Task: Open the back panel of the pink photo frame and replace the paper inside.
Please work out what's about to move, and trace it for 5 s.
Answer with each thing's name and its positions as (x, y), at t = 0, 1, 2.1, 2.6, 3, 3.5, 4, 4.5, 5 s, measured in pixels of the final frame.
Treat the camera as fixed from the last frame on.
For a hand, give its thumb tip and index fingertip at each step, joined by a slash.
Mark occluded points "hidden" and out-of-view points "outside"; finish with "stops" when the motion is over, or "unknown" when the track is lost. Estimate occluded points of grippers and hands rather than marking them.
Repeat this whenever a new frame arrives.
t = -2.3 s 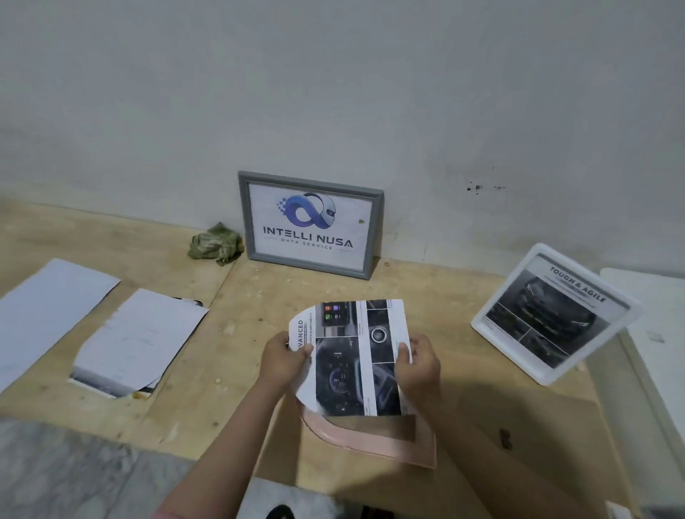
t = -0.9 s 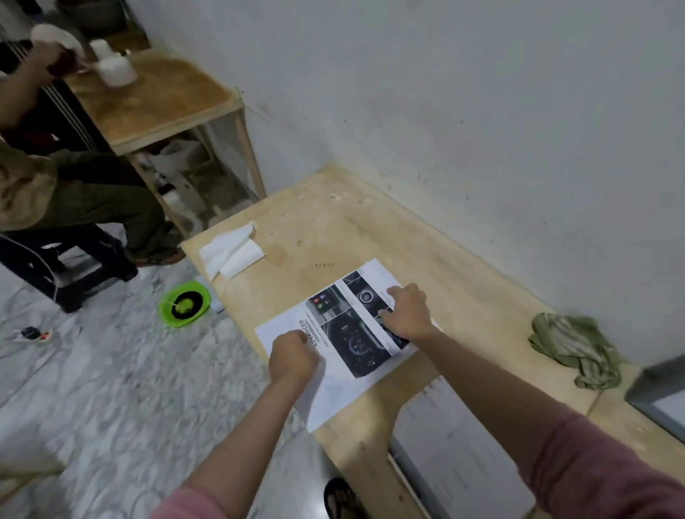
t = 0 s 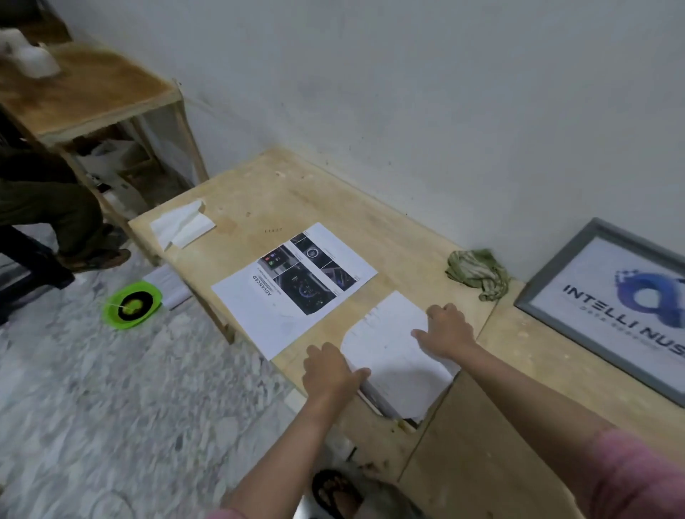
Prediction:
paper with pickup truck picture: (396, 353) (427, 343) outside outside outside outside stops
left hand: (370, 370)/(337, 361) (374, 355)/(369, 361) outside outside outside outside outside outside outside
right hand: (412, 329)/(431, 317) (485, 316)/(485, 314) outside outside outside outside outside outside outside

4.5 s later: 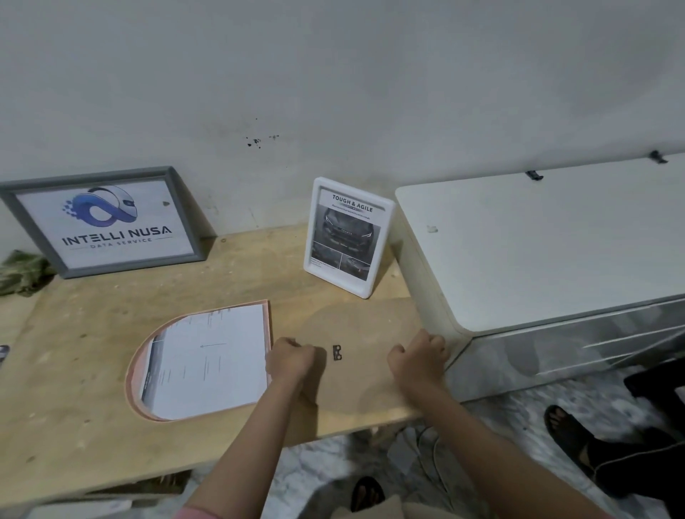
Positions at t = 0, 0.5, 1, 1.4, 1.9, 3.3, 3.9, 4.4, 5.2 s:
brown arched back panel: (366, 354) (288, 355) (202, 361) (197, 361) (197, 361) (196, 364) (199, 364) (197, 364) (202, 365)
left hand: (309, 350)/(301, 345) (214, 368)/(218, 363) (169, 370)/(151, 372) (159, 369)/(146, 368) (170, 364)/(149, 348) (190, 403)/(171, 336) (194, 402)/(164, 340) (189, 403)/(152, 354) (143, 369)/(135, 381)
right hand: (403, 351)/(417, 346) (334, 346)/(351, 329) (244, 367)/(258, 353) (240, 375)/(259, 358) (240, 361)/(256, 345) (232, 373)/(243, 334) (236, 379)/(251, 348) (199, 383)/(215, 344) (249, 358)/(271, 340)

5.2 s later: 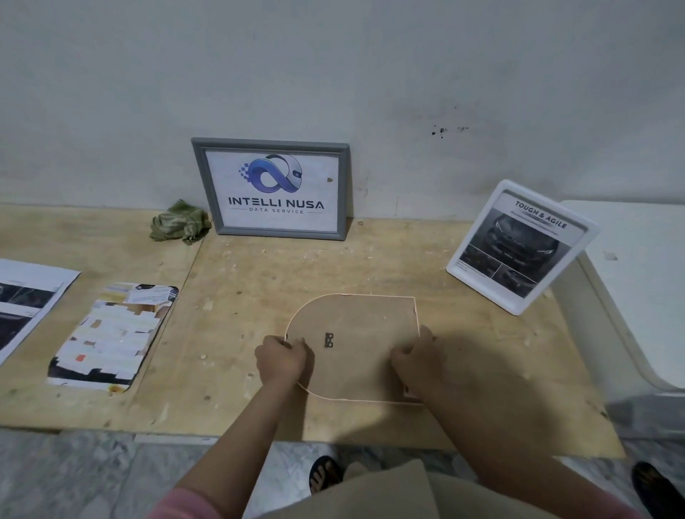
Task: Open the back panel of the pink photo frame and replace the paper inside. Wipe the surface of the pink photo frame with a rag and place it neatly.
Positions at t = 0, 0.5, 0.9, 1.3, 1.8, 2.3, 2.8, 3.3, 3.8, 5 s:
pink arched photo frame: (355, 349) (356, 296) (360, 292) (368, 295) (374, 288) (362, 285) (358, 268) (342, 296) (329, 321) (51, 294)
brown arched back panel: (356, 348) (357, 295) (361, 292) (369, 294) (375, 288) (364, 284) (357, 275) hidden hidden hidden
paper with pickup truck picture: hidden hidden hidden hidden hidden hidden hidden (342, 289) (325, 314) (64, 294)
green rag: (180, 223) (180, 223) (180, 223) (180, 223) (180, 223) (180, 223) (180, 223) (180, 223) (180, 223) (164, 220)
left hand: (299, 337)/(288, 346) (291, 289)/(291, 294) (299, 261)/(295, 276) (316, 257)/(301, 276) (329, 274)/(316, 267) (303, 294)/(296, 286) (273, 233)/(306, 265) (302, 293)/(308, 269) (267, 324)/(288, 324) (6, 329)/(27, 323)
right hand: (398, 351)/(416, 337) (406, 304)/(407, 297) (411, 296)/(409, 290) (417, 270)/(418, 277) (411, 269)/(417, 272) (401, 323)/(407, 282) (409, 301)/(412, 291) (386, 346)/(394, 261) (373, 284)/(370, 301) (180, 240)/(167, 215)

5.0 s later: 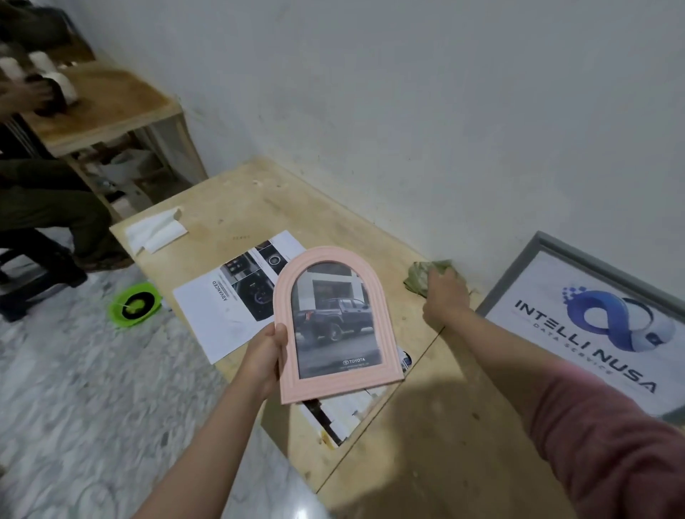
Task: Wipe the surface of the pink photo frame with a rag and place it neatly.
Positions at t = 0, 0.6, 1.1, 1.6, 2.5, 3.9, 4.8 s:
pink arched photo frame: (335, 324) (355, 321) (434, 412) (500, 438) outside outside outside
paper with pickup truck picture: (335, 320) (356, 317) (432, 411) (502, 435) outside outside outside
green rag: (430, 278) (442, 312) (456, 342) (588, 461) outside outside outside
left hand: (286, 327)/(301, 331) (305, 320)/(320, 322) (372, 369)/(387, 387) (421, 390)/(429, 420) (639, 515)/outside (605, 474)/(630, 515) (634, 461)/(671, 511)
right hand: (434, 306)/(432, 272) (458, 318)/(462, 312) (470, 382)/(476, 304) (626, 498)/(612, 414) outside outside outside/(679, 421)

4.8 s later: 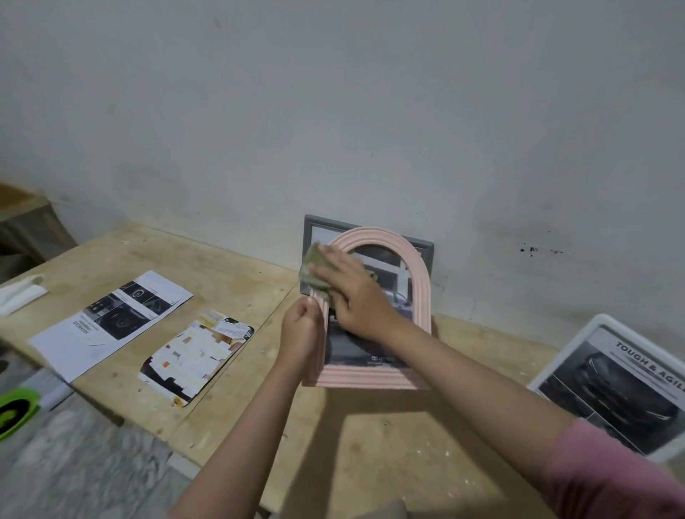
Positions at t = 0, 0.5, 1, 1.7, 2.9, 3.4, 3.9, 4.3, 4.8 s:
pink arched photo frame: (368, 310) (343, 292) (321, 307) (313, 297) (348, 313) (334, 315) (311, 296) (310, 293) (266, 298)
paper with pickup truck picture: (368, 308) (341, 286) (319, 303) (312, 293) (347, 311) (334, 313) (311, 294) (310, 290) (266, 295)
green rag: (318, 270) (308, 341) (367, 337) (379, 317) (328, 281) (355, 286) (349, 354) (357, 321) (291, 375)
left hand: (312, 297)/(323, 310) (287, 289)/(300, 308) (272, 312)/(287, 315) (266, 308)/(285, 308) (293, 305)/(293, 326) (284, 305)/(281, 325) (263, 297)/(266, 320) (266, 300)/(272, 321) (220, 311)/(232, 328)
right hand: (333, 288)/(311, 262) (324, 347)/(293, 334) (385, 343)/(365, 341) (401, 332)/(387, 304) (353, 301)/(320, 267) (370, 296)/(352, 284) (364, 361)/(339, 343) (366, 346)/(364, 302) (295, 364)/(272, 357)

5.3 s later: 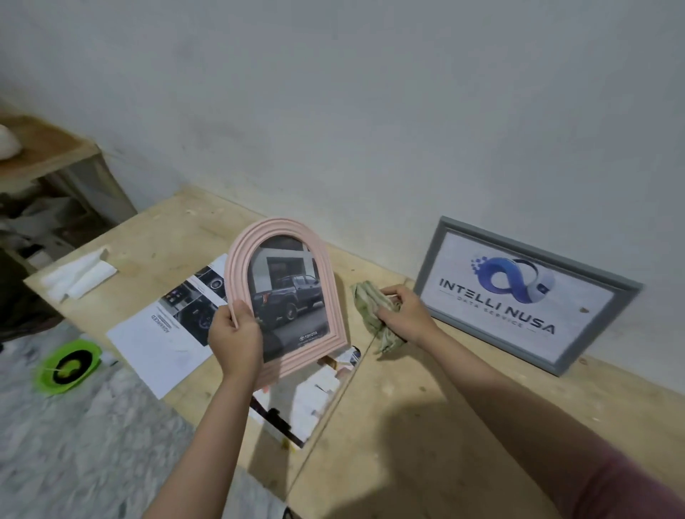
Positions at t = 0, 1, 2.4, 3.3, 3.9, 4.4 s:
pink arched photo frame: (287, 299) (280, 266) outside outside outside outside
paper with pickup truck picture: (287, 296) (280, 264) outside outside outside outside
green rag: (377, 314) (357, 267) (371, 274) (371, 274) (371, 274) hidden
left hand: (236, 302)/(243, 325) (238, 264)/(237, 281) (620, 374)/(617, 362) (607, 369)/(590, 355) outside/(681, 398) outside
right hand: (376, 307)/(379, 293) (362, 267)/(362, 254) outside outside outside outside

